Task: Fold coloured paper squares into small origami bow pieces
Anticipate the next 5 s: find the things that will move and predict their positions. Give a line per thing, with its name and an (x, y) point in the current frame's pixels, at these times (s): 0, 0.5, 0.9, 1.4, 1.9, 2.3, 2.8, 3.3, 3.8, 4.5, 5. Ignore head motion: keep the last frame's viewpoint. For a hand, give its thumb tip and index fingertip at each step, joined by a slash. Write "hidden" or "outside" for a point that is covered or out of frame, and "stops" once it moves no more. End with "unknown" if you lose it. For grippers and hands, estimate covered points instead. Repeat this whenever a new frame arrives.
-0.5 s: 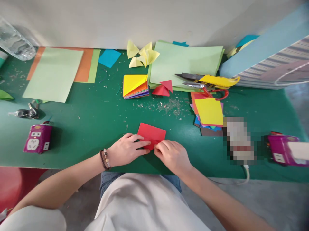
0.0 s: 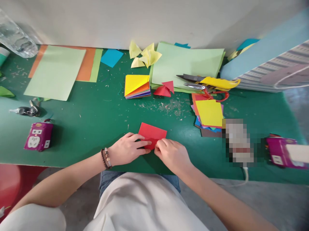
red origami paper square: (152, 135) (152, 135) (152, 135) (152, 135) (152, 135) (155, 140) (155, 146) (155, 145) (153, 143) stops
left hand: (143, 151)/(150, 152) (143, 151)/(150, 152) (143, 152)/(149, 153) (142, 151)/(149, 152) (142, 152)/(148, 152) (143, 145)/(144, 145) (151, 164)/(147, 145) (148, 162)/(149, 149) (144, 165)/(149, 155) (144, 168)/(152, 155) (145, 168)/(153, 156)
right hand: (159, 145)/(160, 150) (157, 145)/(160, 150) (166, 141)/(168, 147) (159, 146)/(160, 151) (172, 139)/(171, 143) (171, 146)/(161, 146) (165, 156)/(159, 153) (161, 156)/(158, 153) (156, 148)/(158, 150) (156, 145)/(159, 150) (156, 145)/(159, 149)

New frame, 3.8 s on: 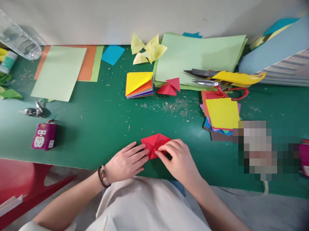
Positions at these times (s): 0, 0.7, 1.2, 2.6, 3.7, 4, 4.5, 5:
right hand: (158, 151)/(160, 154) (158, 148)/(161, 154) (158, 148)/(161, 153) (157, 156)/(157, 161) (158, 155)/(160, 163) (161, 155)/(163, 162) (161, 154)/(162, 161) (171, 153)/(171, 159)

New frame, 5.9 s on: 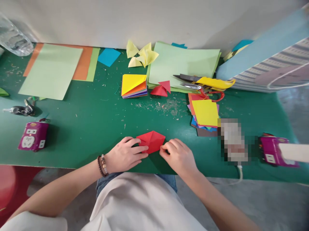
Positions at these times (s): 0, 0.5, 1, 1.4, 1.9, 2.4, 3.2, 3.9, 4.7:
red origami paper square: (151, 142) (151, 142) (147, 144) (148, 140) (150, 136) (149, 133) stops
left hand: (142, 161)/(147, 157) (140, 148)/(141, 149) (137, 159)/(141, 148) (141, 151)/(144, 143) (145, 144)/(145, 140) (146, 140)/(143, 140) (141, 142)/(153, 140) (142, 143)/(152, 140) (148, 144)/(151, 139)
right hand: (163, 146)/(163, 155) (169, 144)/(166, 136) (162, 148)/(158, 144) (161, 148)/(153, 144) (161, 147)/(154, 144) (159, 139)/(157, 135) (156, 138)/(153, 137) (157, 139)/(152, 138) (155, 141)/(152, 138)

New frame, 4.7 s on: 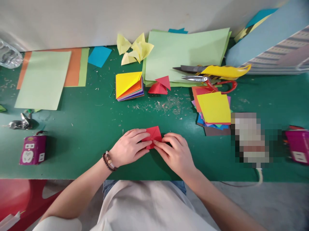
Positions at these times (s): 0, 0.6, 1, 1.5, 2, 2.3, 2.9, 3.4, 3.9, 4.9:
left hand: (149, 150)/(153, 144) (150, 147)/(152, 143) (146, 147)/(152, 144) (144, 145)/(152, 144) (148, 149)/(152, 145) (148, 150)/(154, 143) (148, 150)/(154, 143) (147, 146)/(154, 143) (147, 146)/(153, 143) (148, 149)/(153, 145)
right hand: (157, 146)/(154, 143) (157, 146)/(154, 143) (157, 146)/(154, 144) (146, 150)/(149, 155) (158, 142)/(157, 140) (158, 141)/(156, 139) (158, 141)/(157, 139) (158, 147)/(159, 149) (147, 150)/(149, 156) (162, 145)/(163, 152)

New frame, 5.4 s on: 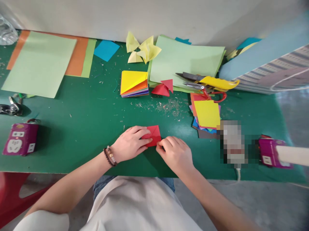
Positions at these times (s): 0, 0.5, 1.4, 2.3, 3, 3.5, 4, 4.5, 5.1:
red origami paper square: (150, 136) (150, 136) (151, 135) (151, 135) (183, 114) (216, 60) (206, 84) (190, 93) hidden
left hand: (148, 147)/(152, 141) (147, 146)/(152, 142) (147, 146)/(152, 141) (145, 144)/(151, 140) (171, 117)/(168, 78) (197, 67)/(205, 51) (213, 70)/(219, 47) (208, 59)/(178, 6) (203, 68)/(216, 81)
right hand: (161, 142)/(162, 148) (166, 142)/(167, 148) (166, 142)/(165, 148) (171, 140)/(170, 142) (212, 101)/(204, 96) (255, 56)/(226, 51) (235, 70)/(214, 57) (236, 70)/(220, 55) unknown

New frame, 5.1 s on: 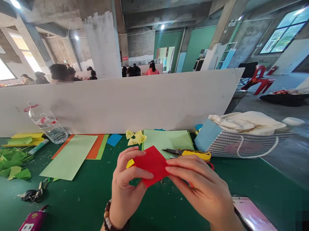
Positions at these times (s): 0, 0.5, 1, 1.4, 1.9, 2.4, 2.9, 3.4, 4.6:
red origami paper square: (152, 166) (162, 164) (158, 160) (154, 167) (159, 170) (151, 170) (157, 169) (166, 168) (161, 178)
left hand: (149, 174)/(153, 179) (141, 169)/(152, 171) (139, 166)/(142, 166) (147, 171)/(158, 167) (155, 168)/(148, 150) (145, 167)/(143, 156) (146, 165)/(152, 165) (152, 166)/(161, 167) (146, 164)/(155, 161)
right hand: (175, 171)/(166, 169) (182, 170)/(179, 174) (178, 167)/(173, 172) (174, 170)/(168, 179) (171, 160)/(169, 156) (161, 174)/(160, 153) (167, 171)/(161, 149) (181, 163)/(175, 150) (184, 177)/(162, 178)

